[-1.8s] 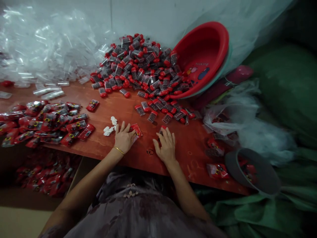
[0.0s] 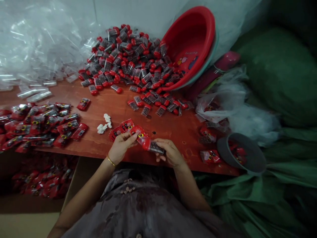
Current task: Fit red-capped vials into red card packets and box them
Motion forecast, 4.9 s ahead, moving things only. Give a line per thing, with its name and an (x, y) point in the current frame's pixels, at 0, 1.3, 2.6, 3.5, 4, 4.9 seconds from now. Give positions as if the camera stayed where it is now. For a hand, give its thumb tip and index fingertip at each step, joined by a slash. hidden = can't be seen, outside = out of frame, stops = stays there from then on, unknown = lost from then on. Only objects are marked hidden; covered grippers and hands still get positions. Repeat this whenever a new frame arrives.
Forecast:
red-capped vial: (154, 147) (132, 133) (93, 130) hidden hidden hidden
red card packet: (141, 137) (131, 132) (112, 130) hidden hidden hidden
red card packet: hidden hidden hidden (130, 127) (135, 123) (144, 127)
left hand: (138, 135)/(137, 136) (137, 131)/(135, 133) (114, 127)/(119, 132) (130, 129)/(130, 125) (134, 128)/(135, 121) (143, 127)/(140, 128)
right hand: (155, 142)/(149, 145) (139, 137)/(139, 133) (115, 137)/(116, 134) (147, 138)/(149, 130) (137, 128)/(137, 130) (149, 130)/(148, 135)

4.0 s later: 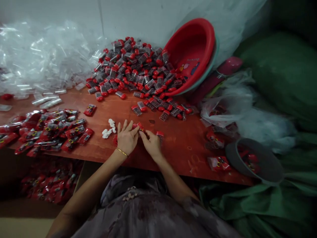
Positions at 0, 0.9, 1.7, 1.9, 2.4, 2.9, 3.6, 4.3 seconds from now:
red-capped vial: (159, 136) (159, 136) (161, 140) (157, 148) (151, 147) (148, 142) (147, 142) (145, 138)
red card packet: (139, 128) (148, 132) (141, 132) (142, 136) (143, 139) (142, 137) (140, 138) (139, 133)
left hand: (138, 133)/(139, 126) (147, 132)/(144, 133) (141, 128)/(139, 129) (142, 130)/(141, 130) (146, 138)/(143, 135) (145, 137)/(142, 135) (144, 136)/(147, 136) (144, 133)/(148, 137)
right hand: (141, 133)/(141, 135) (154, 135)/(152, 140) (162, 144)/(158, 142) (161, 148)/(156, 149) (154, 148)/(150, 148) (148, 144)/(145, 145) unknown

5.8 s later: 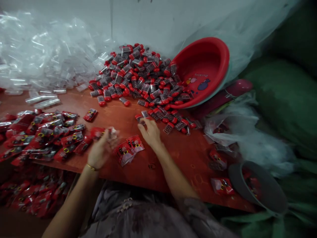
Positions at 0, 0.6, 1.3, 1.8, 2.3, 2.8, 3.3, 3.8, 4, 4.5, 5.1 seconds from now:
red-capped vial: (99, 134) (85, 122) (85, 122) (85, 122) (85, 122) (85, 122) (85, 122) (85, 122) (85, 122) hidden hidden
red card packet: (98, 133) (85, 122) (85, 122) (85, 122) (85, 122) (85, 122) (85, 122) (85, 122) (85, 122) hidden hidden
red-capped vial: (141, 119) (157, 145) (162, 148) (160, 150) (162, 173) (156, 167) (153, 161) (143, 153) (112, 134) hidden hidden
red card packet: (136, 143) (138, 144) (142, 145) (142, 148) (149, 156) (148, 158) (145, 153) (140, 150) (109, 132) hidden hidden
red-capped vial: (147, 116) (161, 140) (170, 144) (170, 144) (170, 144) (170, 144) (170, 144) (170, 144) (167, 142) (165, 148) (170, 150)
red card packet: hidden hidden hidden hidden hidden hidden hidden hidden (138, 146) (139, 145) (146, 143)
left hand: (107, 129)/(112, 130) (138, 147)/(139, 141) (143, 147)/(140, 140) (141, 147)/(137, 147) (149, 153)/(146, 151) (153, 158)/(149, 153) (152, 153)/(147, 151) (147, 153)/(144, 151) (119, 133)/(119, 135) (140, 147)/(142, 143) (145, 147)/(140, 136)
right hand: (136, 126)/(138, 124) (155, 148)/(156, 138) (144, 145)/(142, 153) (157, 152)/(161, 145) (163, 174)/(158, 173) (157, 167)/(154, 170) (152, 162)/(150, 162) (149, 153)/(150, 154) (154, 143)/(159, 137) (156, 154)/(159, 145) (149, 147)/(146, 154)

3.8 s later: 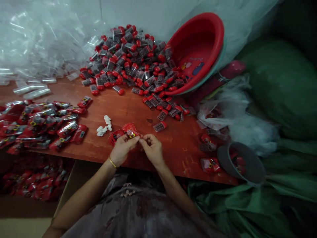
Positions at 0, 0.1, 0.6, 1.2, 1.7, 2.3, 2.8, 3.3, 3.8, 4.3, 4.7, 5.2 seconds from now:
red-capped vial: (136, 136) (103, 119) hidden hidden hidden hidden hidden hidden hidden hidden hidden hidden
red card packet: (133, 134) (102, 118) hidden hidden hidden hidden hidden hidden hidden hidden hidden hidden
red-capped vial: (160, 126) (159, 126) (158, 132) (161, 133) (161, 133) (161, 133) (158, 135) (155, 152) (152, 148) (149, 146) (145, 142) (140, 140)
red card packet: hidden (131, 130) (133, 131) (138, 127) (146, 122) (141, 128) (143, 132) (145, 140) (144, 139) (142, 138) (138, 133) (135, 134)
left hand: (139, 135)/(136, 135) (112, 119)/(111, 121) (134, 133)/(136, 129) (138, 131)/(133, 122) (138, 129)/(136, 127) (144, 130)/(141, 130) (142, 128)/(138, 132) (146, 134)/(142, 137) (148, 137)/(145, 135) (149, 141)/(144, 140) (147, 136)/(146, 138) (143, 134)/(143, 136)
right hand: (141, 137)/(143, 138) (147, 129)/(152, 123) (149, 139)/(153, 131) (142, 132)/(139, 138) (147, 126)/(145, 134) (144, 131)/(143, 140) (159, 138)/(160, 134) (161, 152)/(158, 160) (157, 147)/(156, 158) (155, 146)/(150, 152) (151, 142)/(145, 148) (143, 142)/(140, 143)

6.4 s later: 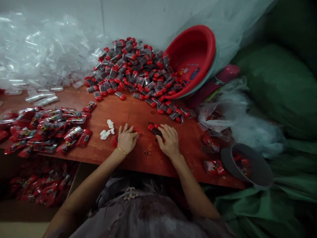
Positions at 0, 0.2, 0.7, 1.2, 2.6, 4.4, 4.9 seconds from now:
red-capped vial: (154, 130) (154, 130) (154, 130) (154, 133) (149, 144) hidden hidden
red card packet: (136, 135) (140, 133) (140, 137) (137, 134) (144, 136) hidden hidden
left hand: (137, 136)/(140, 135) (139, 135)/(141, 130) (142, 136)/(139, 137) (136, 129)/(134, 133) (147, 138)/(147, 146) unknown
right hand: (157, 136)/(157, 128) (145, 135)/(143, 132) (143, 136)/(142, 142) (155, 137)/(153, 133) (152, 141)/(148, 141) (155, 137)/(158, 129) (148, 140)/(147, 135)

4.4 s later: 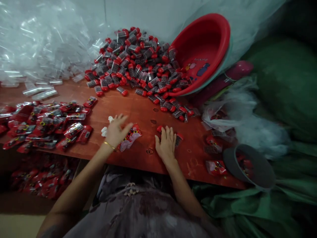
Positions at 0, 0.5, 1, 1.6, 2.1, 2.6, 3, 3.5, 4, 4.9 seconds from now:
red-capped vial: (162, 131) (161, 133) (166, 134) (164, 133) (161, 152) (160, 149) (158, 144) (145, 138) hidden hidden
red card packet: (134, 132) (136, 131) (143, 132) (144, 132) (148, 139) (149, 139) (146, 137) (140, 134) hidden hidden
red-capped vial: (178, 139) (178, 139) (178, 139) (178, 139) (178, 139) (178, 139) (178, 139) (178, 139) (174, 138) (166, 135)
red card packet: hidden hidden hidden hidden hidden hidden hidden hidden (136, 132) (144, 132)
right hand: (158, 135)/(161, 127) (151, 139)/(150, 134) (148, 132)/(145, 138) (164, 138)/(164, 131) (161, 153)/(156, 153) (157, 149)/(152, 149) (153, 146)/(150, 143) (147, 139)/(148, 142) (165, 135)/(169, 128) (146, 136)/(144, 136)

